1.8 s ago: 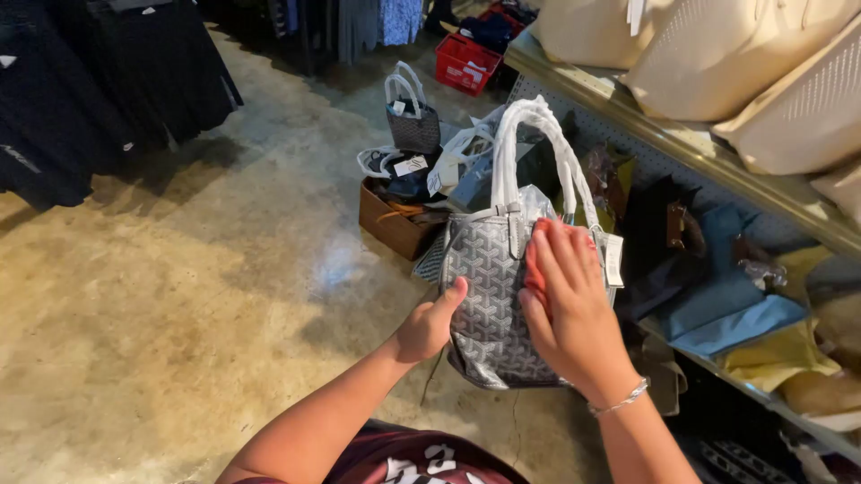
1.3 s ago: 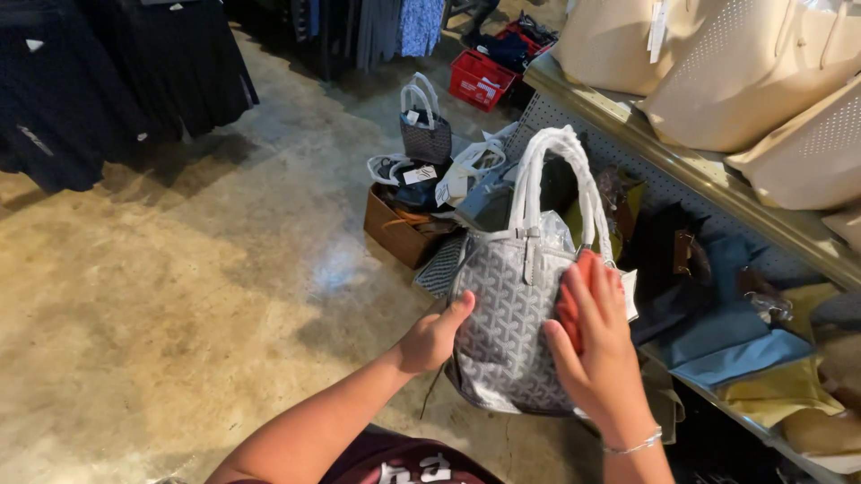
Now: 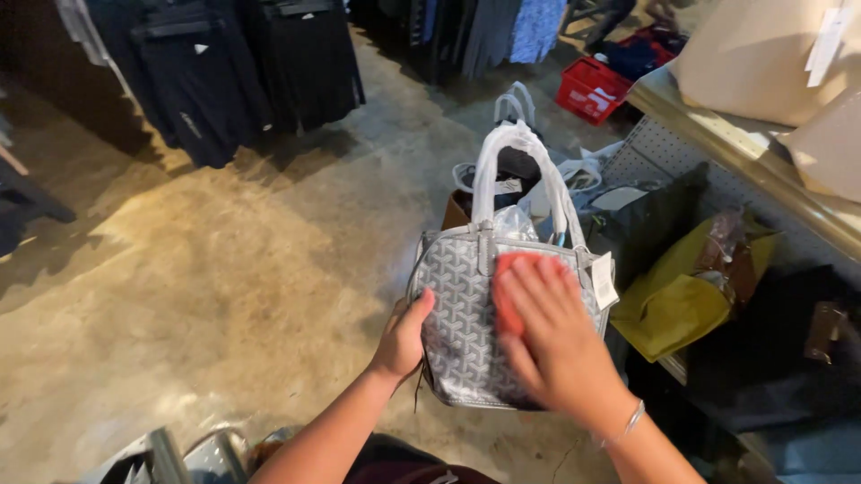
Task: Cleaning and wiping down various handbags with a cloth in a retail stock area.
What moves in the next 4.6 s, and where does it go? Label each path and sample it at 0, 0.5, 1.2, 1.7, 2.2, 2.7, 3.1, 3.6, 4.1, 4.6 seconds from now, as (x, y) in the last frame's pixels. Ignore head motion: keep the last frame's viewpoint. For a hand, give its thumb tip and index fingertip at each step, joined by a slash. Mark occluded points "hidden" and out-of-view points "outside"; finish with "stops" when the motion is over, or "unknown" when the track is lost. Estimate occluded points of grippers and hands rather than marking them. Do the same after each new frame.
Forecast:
gray patterned tote bag: (509, 320) (487, 269) (474, 270) (464, 312) (475, 286) (478, 295) (478, 290) (450, 297) (441, 290) (477, 294)
red-orange cloth: (527, 289) (440, 219) (456, 256) (518, 307) (476, 253) (439, 280) (454, 242) (526, 299) (509, 317) (577, 327)
left hand: (423, 296)/(443, 300) (423, 220)/(441, 241) (405, 216)/(433, 233) (410, 266)/(427, 280) (404, 227)/(435, 235) (409, 229)/(435, 246) (415, 221)/(441, 237) (384, 233)/(418, 239) (383, 219)/(411, 224) (409, 278)/(433, 271)
right hand: (506, 340)/(506, 277) (399, 257)/(403, 214) (404, 294)/(424, 238) (481, 320)/(527, 280) (442, 278)/(443, 229) (394, 328)/(399, 268) (404, 293)/(406, 238) (480, 326)/(516, 273) (455, 347)/(490, 297) (568, 339)/(565, 316)

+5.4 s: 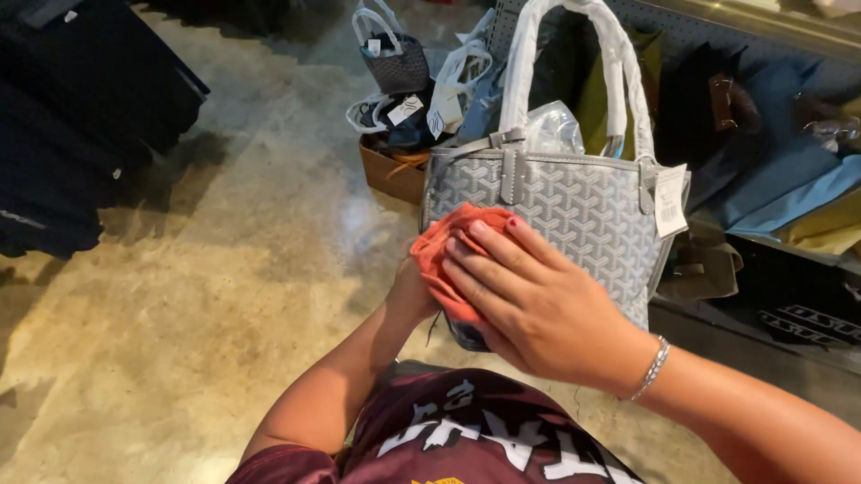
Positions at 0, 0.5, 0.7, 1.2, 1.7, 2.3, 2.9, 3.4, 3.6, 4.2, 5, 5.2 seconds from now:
gray patterned tote bag: (549, 242) (532, 263) (531, 268) (527, 287) (578, 278) (546, 287) (513, 273) (519, 275) (518, 281) (507, 287) (493, 265) (506, 265)
red-orange cloth: (457, 253) (459, 206) (442, 238) (592, 258) (527, 203) (533, 251) (511, 278) (540, 259) (602, 220) (550, 317) (610, 247) (557, 270)
left hand: (442, 235)/(472, 231) (419, 232)/(459, 225) (421, 236)/(449, 210) (422, 252)/(464, 244) (457, 229)/(494, 228) (431, 248)/(478, 237) (404, 254)/(447, 240) (406, 245)/(450, 230) (410, 246)/(445, 237) (391, 229)/(420, 218) (393, 239)/(425, 221) (407, 251)/(445, 233)
right hand: (474, 322)/(449, 259) (461, 283)/(448, 199) (447, 308)/(433, 234) (577, 303)/(586, 239) (521, 277)/(513, 203) (587, 326)/(519, 262) (474, 368)/(475, 288) (524, 339)/(517, 262) (575, 282)/(578, 215) (584, 402)/(537, 343) (612, 317)/(592, 256) (537, 341)/(519, 282)

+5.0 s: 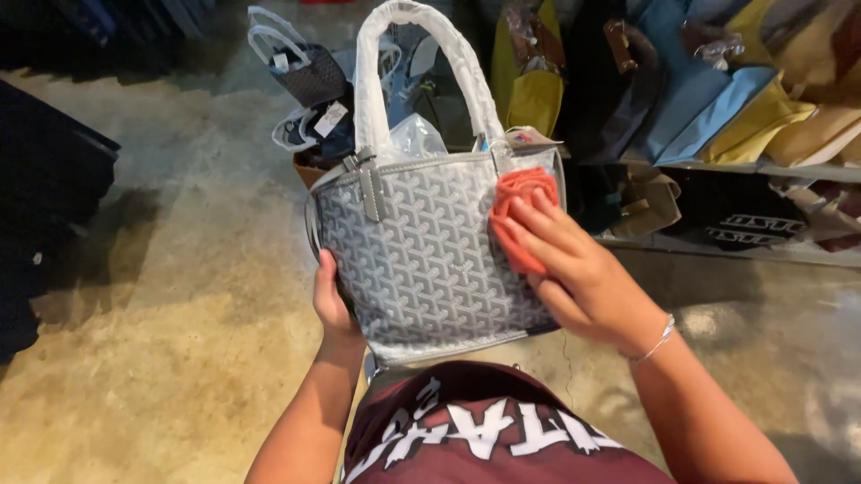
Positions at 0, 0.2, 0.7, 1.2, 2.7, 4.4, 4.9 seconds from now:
gray patterned tote bag: (433, 255) (444, 253) (463, 255) (488, 301) (485, 207) (470, 222) (492, 225)
red-orange cloth: (525, 215) (483, 249) (447, 283) (462, 218) (518, 306) (629, 207) (420, 257)
left hand: (326, 254)/(355, 228) (341, 264)/(377, 236) (367, 261)/(401, 257) (413, 275)/(434, 282) (518, 287)/(518, 233) (385, 279)/(390, 248) (407, 295)/(411, 268)
right hand: (545, 281)/(508, 229) (482, 322)/(448, 270) (461, 374)/(424, 315) (462, 276)/(435, 236) (542, 307)/(523, 256) (611, 250)/(611, 247) (459, 307)/(411, 248)

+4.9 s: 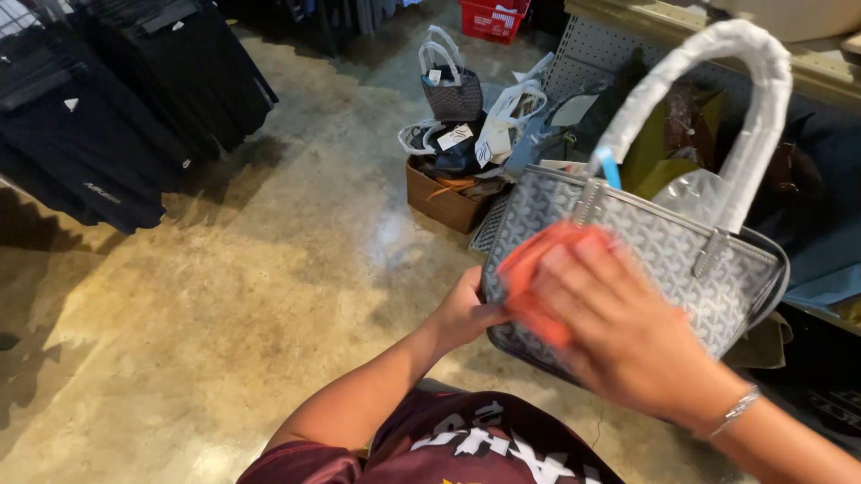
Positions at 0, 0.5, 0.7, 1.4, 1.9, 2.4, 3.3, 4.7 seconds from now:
gray patterned tote bag: (622, 276) (621, 287) (609, 253) (590, 268) (572, 275) (577, 296) (626, 310) (592, 289)
red-orange cloth: (554, 276) (548, 225) (515, 276) (652, 212) (615, 244) (561, 302) (627, 236) (632, 259)
left hand: (513, 309)/(523, 287) (521, 311)/(525, 295) (502, 293)/(503, 272) (485, 300)/(493, 287) (475, 309)/(484, 292) (485, 322)/(498, 304) (548, 333)/(547, 327) (496, 301)/(508, 292)
right hand: (571, 335)/(553, 263) (549, 294)/(528, 227) (539, 342)/(515, 278) (578, 300)/(617, 209) (577, 314)/(591, 253) (559, 362)/(565, 293) (604, 304)/(590, 263) (588, 324)/(597, 251)

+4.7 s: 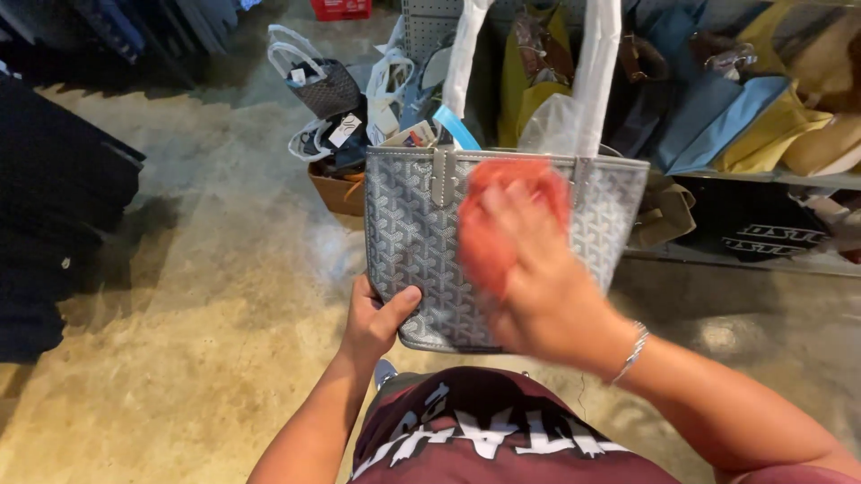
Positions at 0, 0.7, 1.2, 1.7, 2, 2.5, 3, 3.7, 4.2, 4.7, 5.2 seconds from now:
gray patterned tote bag: (495, 249) (489, 237) (502, 254) (514, 268) (480, 237) (457, 227) (478, 256) (472, 191) (472, 200) (481, 198) (475, 204)
red-orange cloth: (509, 218) (585, 231) (469, 257) (470, 194) (535, 199) (561, 182) (594, 201) (514, 195) (489, 200) (430, 265) (441, 240)
left hand: (409, 294)/(418, 280) (438, 292)/(440, 291) (434, 302)/(440, 300) (448, 311)/(447, 314) (423, 288)/(425, 295) (423, 297)/(423, 288) (434, 287)/(435, 257) (402, 237)/(429, 226) (408, 248)/(433, 234) stops
right hand: (492, 293)/(472, 223) (559, 264)/(579, 209) (467, 319)/(438, 250) (467, 277)/(431, 216) (523, 256)/(510, 202) (553, 206)/(563, 151) (602, 204)/(597, 177) (490, 253)/(489, 203) (478, 264)/(459, 226) (460, 299)/(426, 256) (459, 282)/(437, 228)

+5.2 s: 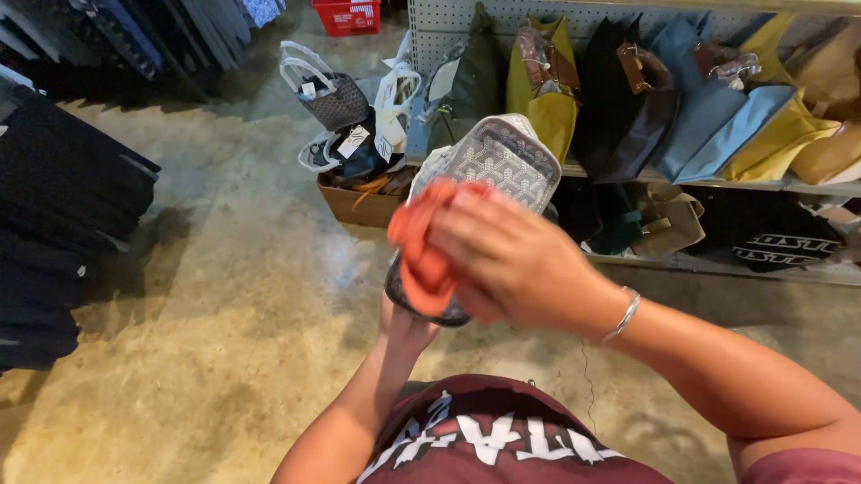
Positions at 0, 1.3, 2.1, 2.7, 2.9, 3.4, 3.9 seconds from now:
gray patterned tote bag: (474, 208) (458, 202) (475, 201) (480, 206) (489, 192) (501, 204) (495, 170)
red-orange cloth: (437, 242) (547, 178) (496, 293) (501, 291) (490, 279) (575, 222) (612, 179)
left hand: (410, 252)/(433, 233) (400, 256)/(432, 238) (407, 254)/(432, 241) (413, 247)/(441, 234) (424, 256)/(445, 237) (429, 246)/(456, 236) (421, 231)/(437, 234)
right hand: (456, 284)/(433, 230) (510, 248)/(522, 180) (483, 331)/(476, 331) (495, 319)/(472, 313) (481, 327)/(457, 305) (584, 222)/(580, 184) (569, 222)/(614, 146)

